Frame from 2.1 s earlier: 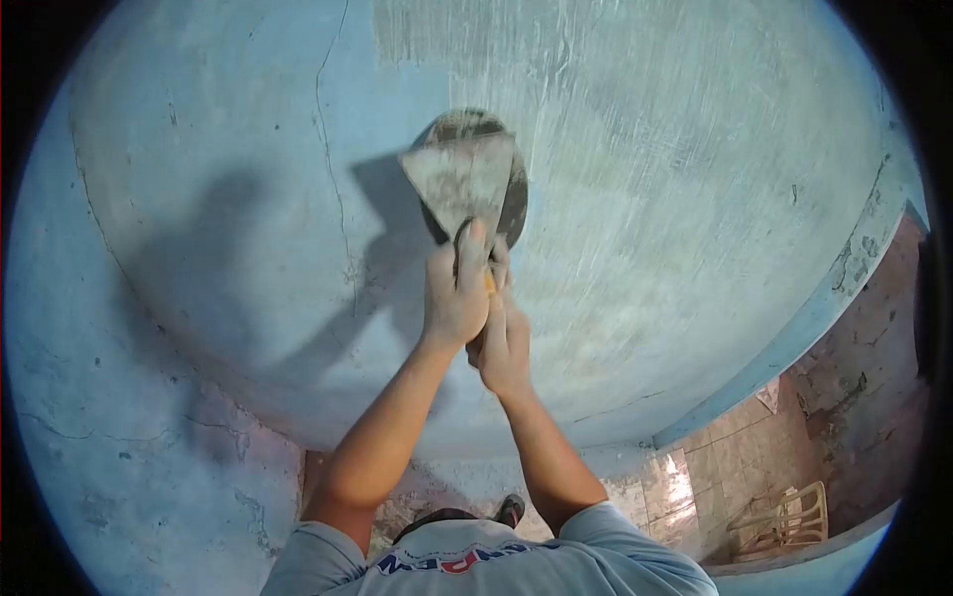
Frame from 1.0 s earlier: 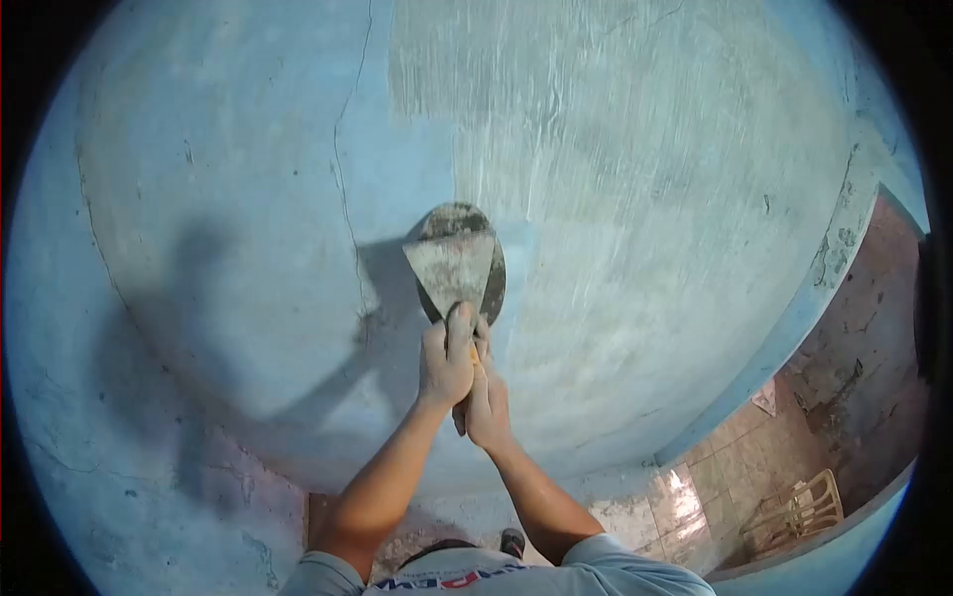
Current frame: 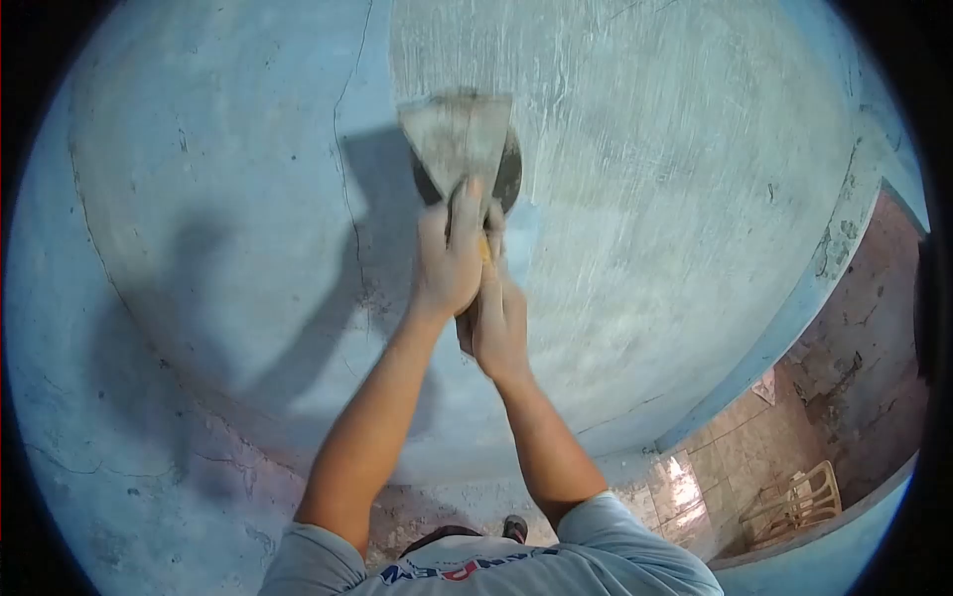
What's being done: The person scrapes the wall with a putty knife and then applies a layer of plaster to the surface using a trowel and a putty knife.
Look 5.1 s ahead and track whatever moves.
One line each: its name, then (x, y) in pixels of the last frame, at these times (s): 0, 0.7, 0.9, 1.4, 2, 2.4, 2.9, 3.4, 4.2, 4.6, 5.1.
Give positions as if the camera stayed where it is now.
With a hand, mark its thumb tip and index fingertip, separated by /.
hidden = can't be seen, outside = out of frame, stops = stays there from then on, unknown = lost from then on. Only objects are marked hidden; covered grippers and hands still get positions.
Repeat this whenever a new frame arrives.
triangular putty knife with yellow and black handle: (463, 158) (454, 275) (461, 196) (452, 176) (439, 224) (440, 204) (442, 229) (443, 247) (445, 166) (453, 198) (444, 184)
dark oval-bladed plastering trowel: (468, 164) (459, 263) (463, 191) (457, 176) (448, 218) (447, 201) (446, 224) (446, 237) (452, 165) (455, 194) (451, 179)
left hand: (470, 187)/(490, 241) (461, 282)/(479, 322) (466, 229)/(487, 276) (462, 213)/(481, 258) (448, 243)/(472, 290) (446, 234)/(468, 281) (450, 255)/(474, 292) (450, 260)/(474, 293) (456, 196)/(478, 236) (461, 227)/(481, 272) (455, 219)/(476, 263)
right hand: (490, 271)/(454, 277) (480, 339)/(465, 314) (482, 303)/(460, 285) (470, 294)/(458, 269) (461, 316)/(461, 275) (461, 312)/(455, 279) (471, 325)/(460, 294) (468, 326)/(448, 301) (473, 274)/(442, 279) (479, 299)/(449, 304) (473, 296)/(454, 274)

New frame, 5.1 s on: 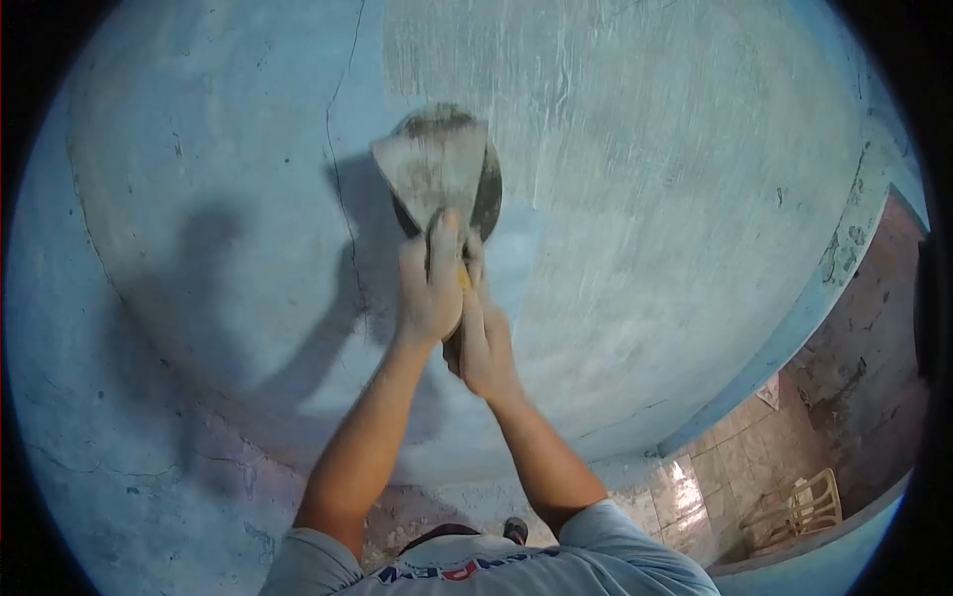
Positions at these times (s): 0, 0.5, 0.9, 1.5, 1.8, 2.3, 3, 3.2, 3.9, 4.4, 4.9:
triangular putty knife with yellow and black handle: (438, 188) (461, 148) (466, 156) (449, 201) (422, 192) (428, 180) (430, 283) (427, 168) (435, 277) (441, 259) (422, 243)
dark oval-bladed plastering trowel: (447, 182) (462, 150) (468, 158) (456, 193) (434, 185) (431, 175) (438, 267) (433, 170) (441, 259) (443, 246) (430, 230)
left hand: (449, 224)/(471, 270) (471, 195)/(489, 241) (475, 189)/(497, 242) (454, 235)/(480, 276) (432, 220)/(458, 266) (438, 220)/(465, 265) (441, 285)/(464, 320) (440, 211)/(465, 257) (440, 281)/(461, 319) (447, 270)/(468, 309) (429, 255)/(455, 291)
right hand: (468, 303)/(450, 280) (491, 264)/(455, 258) (498, 269)/(458, 266) (479, 302)/(452, 298) (454, 297)/(428, 289) (464, 289)/(433, 316) (466, 350)/(441, 337) (465, 286)/(433, 307) (464, 342)/(442, 323) (471, 330)/(446, 313) (454, 323)/(432, 305)

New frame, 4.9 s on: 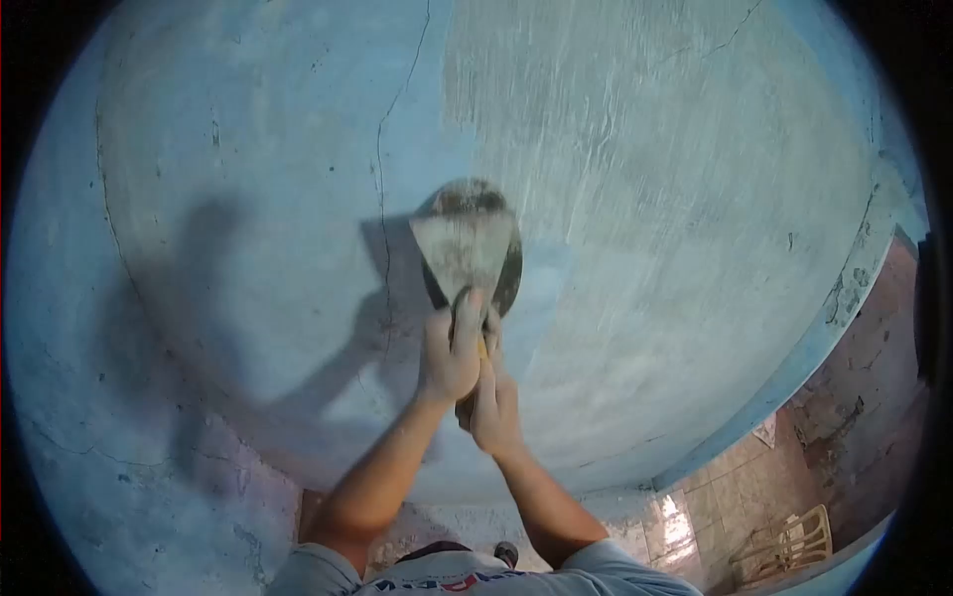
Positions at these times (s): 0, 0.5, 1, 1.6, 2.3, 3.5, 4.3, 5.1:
triangular putty knife with yellow and black handle: (468, 268) (467, 227) (473, 195) (462, 208) (474, 207) (456, 288) (441, 304) (431, 254)
dark oval-bladed plastering trowel: (472, 256) (468, 223) (474, 196) (469, 205) (476, 209) (461, 277) (449, 290) (440, 243)
left hand: (475, 281)/(494, 318) (475, 258)/(492, 301) (477, 227)/(493, 284) (468, 237)/(487, 291) (479, 243)/(497, 295) (461, 299)/(481, 341) (448, 315)/(467, 356) (436, 277)/(458, 323)
right hand: (489, 348)/(465, 328) (486, 330)/(453, 333) (497, 306)/(458, 329) (483, 326)/(456, 318) (496, 319)/(461, 315) (475, 368)/(460, 346) (462, 379)/(452, 347) (452, 350)/(446, 310)

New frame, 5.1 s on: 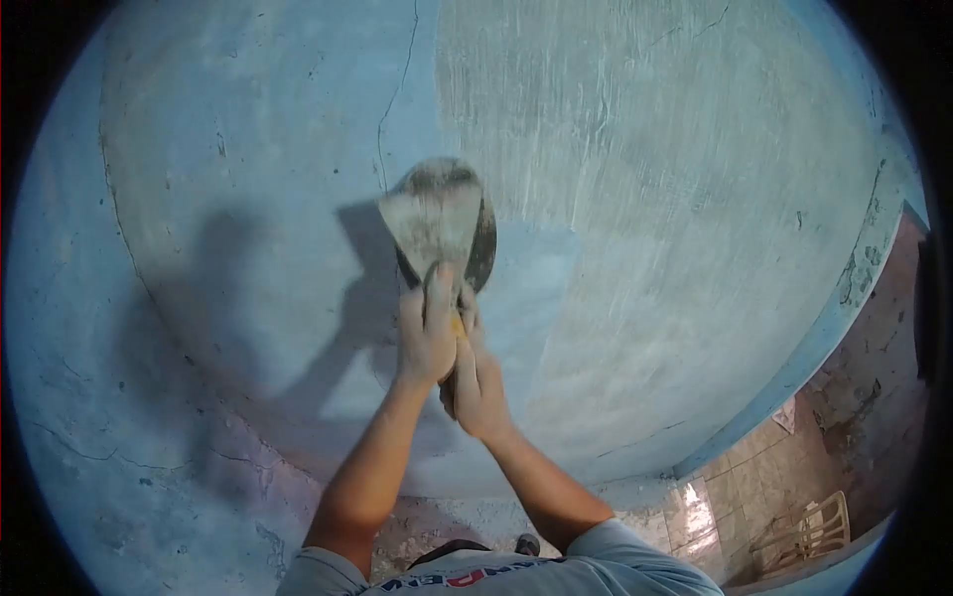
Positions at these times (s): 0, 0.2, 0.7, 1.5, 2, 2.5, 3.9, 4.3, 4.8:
triangular putty knife with yellow and black handle: (436, 244) (439, 255) (429, 225) (432, 248) (434, 291) (434, 269) (447, 207) (456, 250) (454, 228)
dark oval-bladed plastering trowel: (445, 234) (446, 247) (439, 221) (440, 240) (441, 277) (444, 257) (457, 203) (462, 243) (461, 227)
left hand: (442, 267)/(466, 311) (446, 274)/(468, 307) (432, 246)/(459, 291) (435, 259)/(460, 298) (440, 299)/(463, 330) (436, 279)/(461, 323) (449, 235)/(476, 286) (461, 264)/(481, 309) (458, 253)/(482, 300)
right hand: (462, 337)/(455, 300) (463, 344)/(453, 309) (452, 328)/(440, 297) (457, 332)/(444, 300) (461, 355)/(449, 331) (457, 352)/(448, 321) (468, 319)/(455, 286) (479, 321)/(453, 319) (477, 328)/(461, 302)

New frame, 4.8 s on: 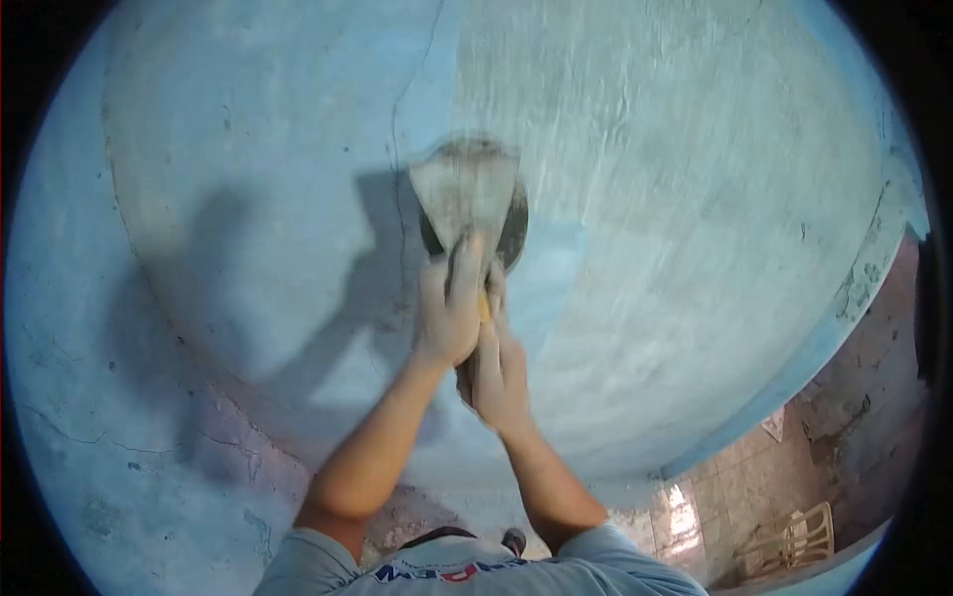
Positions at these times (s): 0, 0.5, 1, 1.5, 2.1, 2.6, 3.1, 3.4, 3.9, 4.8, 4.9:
triangular putty knife with yellow and black handle: (469, 213) (464, 154) (455, 167) (445, 219) (445, 268) (452, 241) (467, 220) (466, 270) (471, 218) (471, 235) (477, 196)
dark oval-bladed plastering trowel: (474, 213) (470, 159) (464, 165) (453, 213) (454, 257) (455, 231) (468, 214) (467, 255) (474, 210) (477, 223) (478, 190)
left hand: (472, 239)/(493, 288) (466, 201)/(489, 254) (458, 200)/(482, 259) (453, 248)/(478, 294) (450, 278)/(469, 292) (464, 264)/(484, 295) (474, 256)/(492, 293) (469, 278)/(488, 314) (478, 241)/(496, 283) (481, 262)/(500, 299) (481, 229)/(499, 276)
right hand: (486, 317)/(468, 290) (474, 293)/(458, 273) (475, 292)/(451, 279) (467, 327)/(455, 297) (468, 345)/(450, 323) (470, 333)/(456, 308) (484, 325)/(459, 314) (481, 346)/(466, 321) (482, 322)/(468, 300) (489, 331)/(473, 307) (484, 315)/(472, 289)

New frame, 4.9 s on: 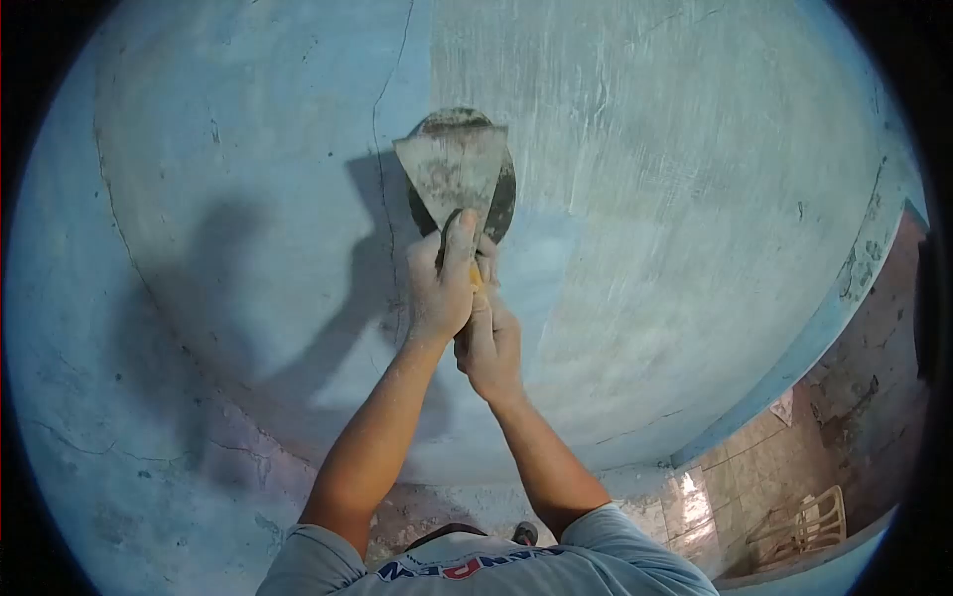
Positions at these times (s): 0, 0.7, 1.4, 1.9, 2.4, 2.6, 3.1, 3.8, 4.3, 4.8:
triangular putty knife with yellow and black handle: (457, 191) (465, 269) (480, 398) (522, 392) (572, 365) (552, 362) (564, 352) (558, 352) (556, 350) (561, 358)
dark oval-bladed plastering trowel: (462, 185) (467, 255) (492, 362) (521, 358) (549, 342) (545, 337) (557, 332) (547, 328) stops
left hand: (462, 222)/(484, 268) (466, 281)/(486, 308) (506, 438)/(507, 426) (541, 430)/(527, 406) (562, 425)/(550, 391) (560, 421)/(550, 380) (548, 415)/(554, 393) (547, 406)/(547, 383) (547, 410)/(554, 399) (545, 412)/(539, 382)
right hand: (474, 308)/(462, 283) (482, 340)/(466, 313) (507, 437)/(510, 421) (554, 419)/(557, 393) (562, 390)/(578, 353) (558, 384)/(572, 347) (564, 374)/(579, 342) (556, 368)/(576, 331) (563, 364)/(582, 327) (556, 375)/(564, 349)

